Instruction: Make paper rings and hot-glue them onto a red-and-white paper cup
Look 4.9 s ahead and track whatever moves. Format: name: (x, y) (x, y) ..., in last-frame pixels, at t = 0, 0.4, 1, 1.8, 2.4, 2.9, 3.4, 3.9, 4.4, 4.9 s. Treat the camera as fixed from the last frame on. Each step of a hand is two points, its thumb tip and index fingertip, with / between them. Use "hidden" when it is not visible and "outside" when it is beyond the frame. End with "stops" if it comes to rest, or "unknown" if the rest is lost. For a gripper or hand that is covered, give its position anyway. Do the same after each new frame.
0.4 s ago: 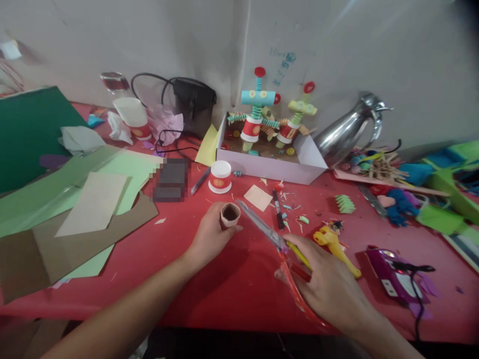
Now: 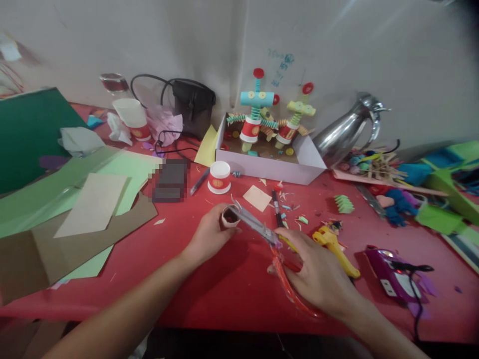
large scissors with red and yellow handles: (276, 242) (276, 243) (277, 238) (285, 233) (279, 248) (303, 246) stops
beige paper tube / ring: (231, 217) (230, 216) (228, 216) (230, 216) (226, 214) (244, 218) (247, 210) (259, 195) (255, 201) (254, 199)
left hand: (237, 228)/(236, 219) (238, 227)/(236, 211) (238, 225)/(239, 218) (235, 229)/(239, 218) (230, 212)/(231, 203) (241, 217)/(241, 194) (241, 204)/(240, 197) (244, 202)/(234, 186) (247, 205)/(249, 206) (252, 208)/(251, 207)
right hand: (274, 258)/(276, 231) (279, 255)/(275, 232) (277, 253)/(276, 228) (290, 245)/(283, 224) (295, 265)/(284, 247) (256, 240)/(265, 212) (256, 222)/(262, 201) (268, 205)/(263, 209) (269, 207)/(270, 219) (265, 210)/(261, 216)

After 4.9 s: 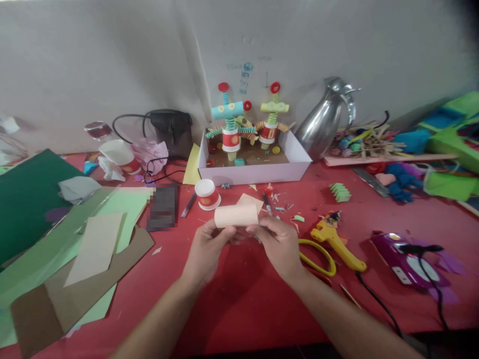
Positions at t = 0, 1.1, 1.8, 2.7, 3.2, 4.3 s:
left hand: (235, 225)/(237, 223) (228, 223)/(231, 218) (230, 222)/(231, 234) (233, 224)/(235, 214) (231, 224)/(236, 216) (223, 215)/(222, 210)
right hand: (248, 224)/(247, 231) (247, 225)/(244, 222) (249, 219)/(250, 234) (245, 224)/(241, 220) (245, 226)/(240, 221) (262, 235)/(261, 214)

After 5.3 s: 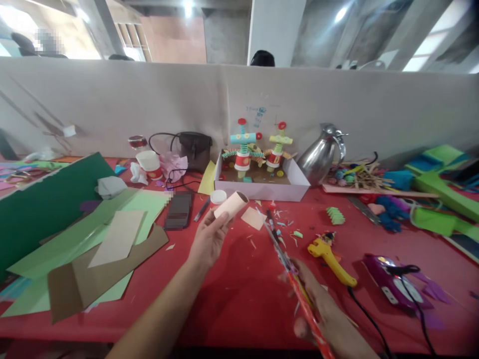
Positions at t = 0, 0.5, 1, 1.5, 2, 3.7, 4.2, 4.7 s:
large scissors with red and yellow handles: (288, 265) (271, 256) (265, 251) (266, 253) (263, 253) (263, 254) (263, 253) (261, 248)
beige paper tube / ring: (231, 207) (238, 214) (230, 216) (228, 214) (226, 215) (229, 220) (229, 224) (234, 226)
left hand: (227, 212)/(221, 209) (229, 215)/(229, 215) (228, 211)/(229, 218) (226, 211)/(225, 220) (225, 210)/(224, 220) (237, 221)/(234, 220) (238, 224)/(235, 224) (243, 228)/(239, 224)
right hand: (286, 324)/(287, 261) (265, 296)/(266, 246) (267, 284)/(265, 247) (268, 281)/(266, 244) (264, 270)/(257, 246) (253, 263)/(256, 254) (249, 258)/(255, 252) (250, 255)/(252, 246)

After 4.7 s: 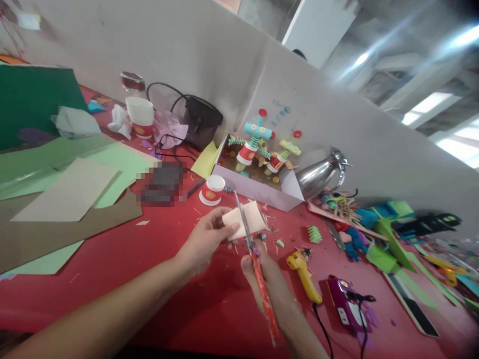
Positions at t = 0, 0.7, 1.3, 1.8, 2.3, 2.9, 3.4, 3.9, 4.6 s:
large scissors with red and yellow handles: (252, 250) (251, 249) (255, 243) (263, 252) (276, 259) (276, 259) (276, 259) (276, 259) (262, 255)
beige paper tube / ring: (238, 221) (236, 223) (233, 220) (251, 228) (251, 234) (229, 243) stops
short flattened beige paper tube piece: hidden (249, 217) (255, 204) stops
left hand: (243, 225)/(236, 219) (242, 224)/(235, 222) (240, 222)/(233, 219) (246, 241)/(247, 227) (243, 243)/(242, 214) (227, 260)/(234, 231) (222, 265)/(227, 221) (202, 254)/(213, 215) (221, 257)/(227, 226)
right hand: (239, 255)/(240, 244) (238, 249)/(242, 261) (245, 242)/(247, 256) (248, 259)/(254, 227) (235, 248)/(237, 229) (220, 257)/(225, 236) (224, 258)/(229, 237) (261, 278)/(263, 256) (266, 277)/(260, 256)

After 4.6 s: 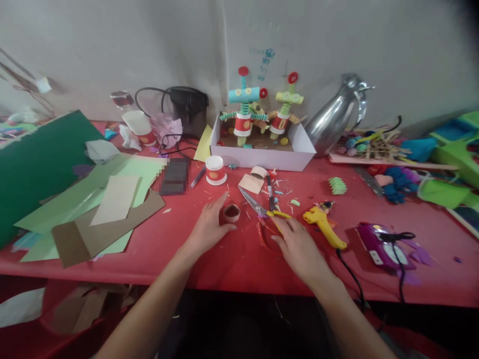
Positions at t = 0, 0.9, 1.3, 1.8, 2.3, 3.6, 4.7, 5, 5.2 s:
large scissors with red and yellow handles: (265, 215) (262, 234) (260, 236) (259, 243) (262, 247) (274, 243) stops
beige paper tube / ring: (232, 213) (216, 207) (214, 208) (213, 209) (211, 210) (221, 223) (224, 222) (220, 220) (208, 220)
left hand: (233, 225)/(232, 199) (227, 209)/(223, 199) (223, 211)/(219, 201) (224, 211)/(218, 201) (222, 217)/(219, 204) (229, 235)/(228, 218) (220, 238)/(206, 217) (226, 220)/(226, 212) (210, 228)/(212, 201)
right hand: (277, 234)/(270, 218) (252, 269)/(269, 226) (255, 263)/(266, 230) (260, 259)/(260, 233) (266, 261)/(264, 237) (282, 254)/(272, 231) (272, 253)/(277, 235) stops

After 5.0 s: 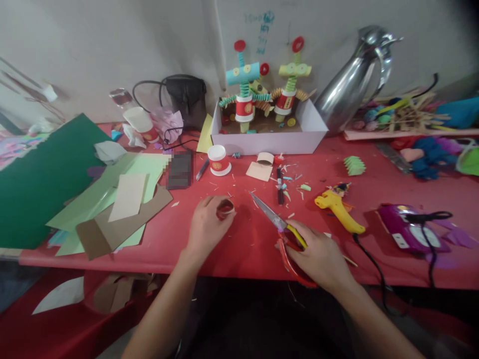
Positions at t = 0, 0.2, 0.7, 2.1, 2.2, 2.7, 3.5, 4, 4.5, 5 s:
beige paper tube / ring: (226, 209) (214, 210) (216, 211) (212, 198) (201, 198) (206, 198) (220, 203) (220, 203) (221, 204) (226, 204)
left hand: (231, 210)/(231, 201) (217, 218)/(216, 191) (213, 226)/(198, 207) (206, 196)/(207, 191) (191, 194)/(203, 189) (194, 198)/(206, 196) (218, 219)/(206, 197) (216, 214)/(208, 208) (230, 207)/(218, 199) (236, 206)/(221, 199)

